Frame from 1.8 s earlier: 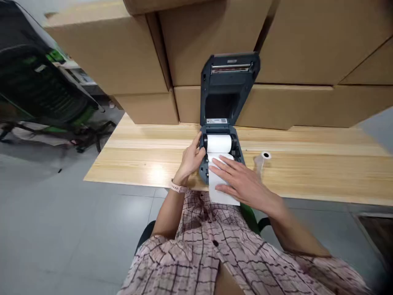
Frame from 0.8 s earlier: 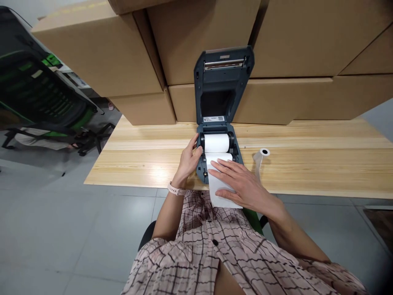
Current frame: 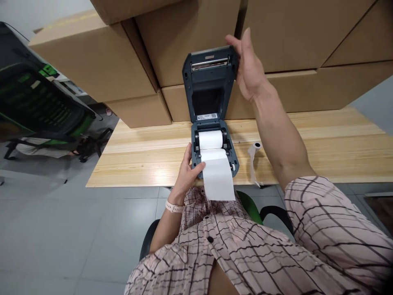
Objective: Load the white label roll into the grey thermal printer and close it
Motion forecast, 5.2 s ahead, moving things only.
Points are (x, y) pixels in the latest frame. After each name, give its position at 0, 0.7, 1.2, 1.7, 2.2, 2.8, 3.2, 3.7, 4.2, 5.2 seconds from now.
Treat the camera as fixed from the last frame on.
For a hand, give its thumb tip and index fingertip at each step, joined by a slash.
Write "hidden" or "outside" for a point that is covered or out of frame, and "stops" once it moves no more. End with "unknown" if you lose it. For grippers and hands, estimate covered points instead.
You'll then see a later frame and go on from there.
grey thermal printer with hinged lid: (209, 125) (214, 145) (215, 146) (215, 150) (213, 145) (217, 141) (210, 125) stops
large white label roll: (211, 140) (211, 140) (211, 140) (211, 140) (211, 140) (211, 140) (211, 140) (211, 140) (214, 139) (238, 126)
left hand: (206, 161)/(191, 142) (199, 167)/(205, 150) (195, 172)/(199, 160) (226, 193)/(220, 205) (184, 173)/(184, 164) (184, 161)/(182, 141) (195, 139)/(190, 129) (197, 148)/(194, 135) stops
right hand: (251, 35)/(217, 40) (239, 170)/(220, 153) (239, 170)/(219, 158) (237, 168)/(218, 154) (215, 168)/(213, 156) (256, 160)/(241, 136) (234, 84)/(235, 54) (211, 119)/(208, 111) (216, 148)/(200, 124) (258, 131)/(254, 116)

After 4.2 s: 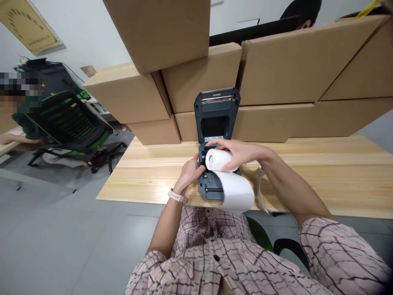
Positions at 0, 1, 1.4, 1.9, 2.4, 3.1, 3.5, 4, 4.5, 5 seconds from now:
large white label roll: (220, 161) (243, 149) stops
small white paper roll: (260, 172) (269, 171) (272, 170) (227, 176) (215, 169) (217, 169) stops
left hand: (203, 167)/(204, 156) (202, 167)/(204, 156) (203, 167)/(204, 155) (203, 167)/(203, 154) (206, 163)/(202, 154) (211, 168)/(212, 164) (216, 174)/(214, 164) (217, 212)/(222, 189) (222, 197)/(230, 194) (226, 195)/(230, 194)
right hand: (222, 169)/(207, 145) (263, 155)/(259, 140) (265, 179)/(260, 174) (232, 184)/(218, 173) (213, 169)/(208, 165) (214, 174)/(207, 156) (216, 186)/(211, 157) (219, 186)/(209, 165) (221, 170)/(210, 166) (233, 103)/(232, 86)

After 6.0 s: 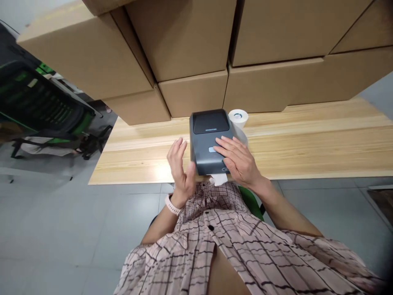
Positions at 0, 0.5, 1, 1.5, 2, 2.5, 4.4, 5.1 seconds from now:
grey thermal printer with hinged lid: (211, 141) (212, 139) (211, 141) (211, 141) (212, 130) (209, 119) stops
large white label roll: (238, 121) (238, 121) (238, 121) (238, 121) (238, 121) (238, 121) (219, 125) (208, 137)
small white paper roll: hidden hidden hidden hidden (211, 145) (210, 143) (261, 141) (261, 141)
left hand: (191, 163)/(186, 142) (204, 160)/(187, 139) (224, 176)/(223, 184) (181, 168)/(187, 173) (194, 135)/(189, 129) (201, 142)/(194, 126) (195, 142)/(189, 122) unknown
right hand: (225, 157)/(212, 149) (225, 158)/(214, 143) (224, 155)/(212, 144) (218, 159)/(212, 150) (238, 106)/(234, 61) (207, 139)/(204, 140) (223, 137)/(212, 122) (205, 146)/(201, 131)

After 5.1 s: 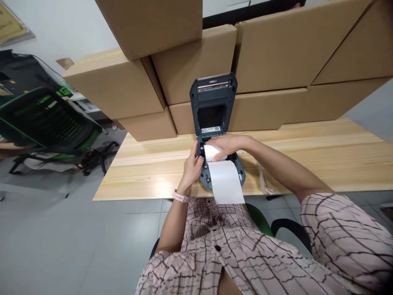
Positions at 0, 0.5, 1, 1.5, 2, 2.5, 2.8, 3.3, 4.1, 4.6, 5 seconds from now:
grey thermal printer with hinged lid: (214, 135) (214, 136) (214, 136) (215, 135) (214, 136) (220, 145) (219, 154) (219, 156) stops
right hand: (213, 161)/(207, 147) (216, 185)/(210, 171) (218, 186)/(209, 176) (223, 190)/(212, 178) (238, 78)/(231, 71) (248, 131)/(229, 125) (239, 168)/(224, 156) (237, 171)/(238, 150) (235, 169)/(237, 148) (228, 170)/(220, 166) (231, 181)/(226, 163)

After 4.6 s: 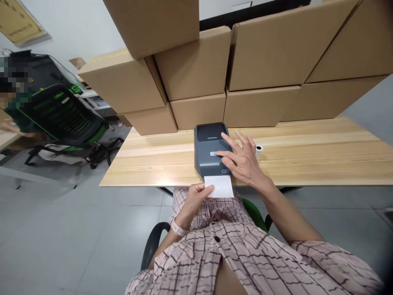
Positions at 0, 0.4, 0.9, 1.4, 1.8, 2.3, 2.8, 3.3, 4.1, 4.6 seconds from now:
grey thermal printer with hinged lid: (212, 149) (213, 149) (214, 150) (214, 133) (211, 130) stops
large white label roll: hidden hidden hidden (211, 143) (211, 143) (210, 142) (211, 145) (248, 128) (237, 134) (237, 134)
small white paper roll: (259, 149) (259, 149) (259, 149) (259, 149) (259, 149) (259, 149) (259, 149) (259, 149) (259, 149) (240, 148)
right hand: (219, 159)/(213, 156) (221, 169)/(218, 153) (241, 168)/(233, 149) (239, 124)/(233, 104) (219, 90)/(224, 75) (207, 138)/(205, 133) (214, 153)/(199, 131) (243, 132)/(243, 108) (261, 153)/(255, 143) (244, 157)/(227, 150)

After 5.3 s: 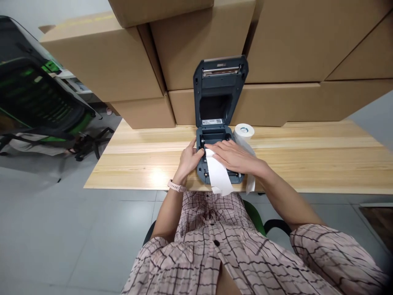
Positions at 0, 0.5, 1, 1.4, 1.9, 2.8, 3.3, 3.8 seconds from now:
grey thermal printer with hinged lid: (214, 129) (214, 127) (215, 127) (215, 128) (215, 126) (219, 150) stops
left hand: (202, 149)/(198, 137) (203, 148)/(198, 137) (205, 147)/(200, 139) (208, 146)/(200, 138) (217, 191)/(224, 176) (212, 162)/(199, 146) (223, 186)/(228, 196) (225, 190)/(219, 194)
right hand: (213, 155)/(204, 147) (216, 167)/(211, 168) (221, 175)/(212, 169) (222, 175)/(214, 170) (251, 50)/(236, 52) (234, 166)/(222, 151) (235, 166)/(222, 153) (225, 170)/(218, 161)

